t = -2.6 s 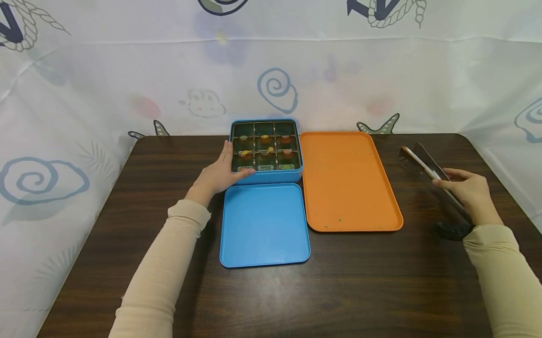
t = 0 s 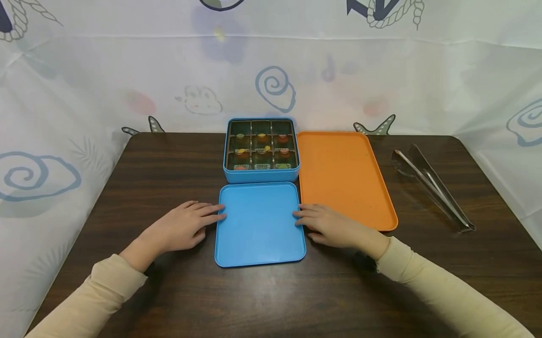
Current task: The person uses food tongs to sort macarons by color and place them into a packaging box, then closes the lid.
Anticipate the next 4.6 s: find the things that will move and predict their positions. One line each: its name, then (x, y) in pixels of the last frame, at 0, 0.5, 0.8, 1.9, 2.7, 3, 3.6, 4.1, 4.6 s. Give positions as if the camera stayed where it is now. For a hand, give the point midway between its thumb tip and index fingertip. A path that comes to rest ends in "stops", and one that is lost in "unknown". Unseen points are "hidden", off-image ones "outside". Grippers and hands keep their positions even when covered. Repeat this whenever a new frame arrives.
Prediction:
blue square lid: (260, 223) (259, 227) (260, 218) (270, 143) (264, 128) (263, 131) (262, 134) (261, 142) (260, 145)
blue compartment box of macarons: (262, 150) (262, 150) (262, 150) (262, 150) (262, 150) (262, 150) (262, 150) (264, 182) (264, 182)
left hand: (210, 222) (204, 225) (202, 217) (216, 154) (218, 133) (219, 136) (220, 140) (220, 148) (222, 148)
right hand: (294, 230) (295, 232) (300, 222) (305, 150) (296, 130) (291, 132) (289, 136) (286, 143) (284, 143)

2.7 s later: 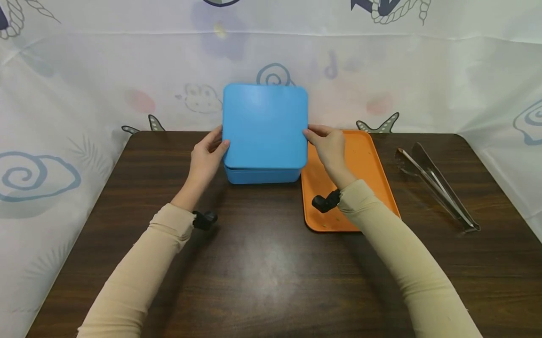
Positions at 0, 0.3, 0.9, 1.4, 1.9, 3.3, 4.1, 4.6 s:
blue square lid: (265, 127) (264, 130) (263, 132) (262, 141) stops
left hand: (219, 132) (219, 135) (220, 139) (220, 148) (223, 147) (246, 161) (245, 161) (232, 145)
right hand: (298, 128) (293, 131) (291, 135) (288, 142) (286, 142) (276, 156) (279, 156) (279, 151)

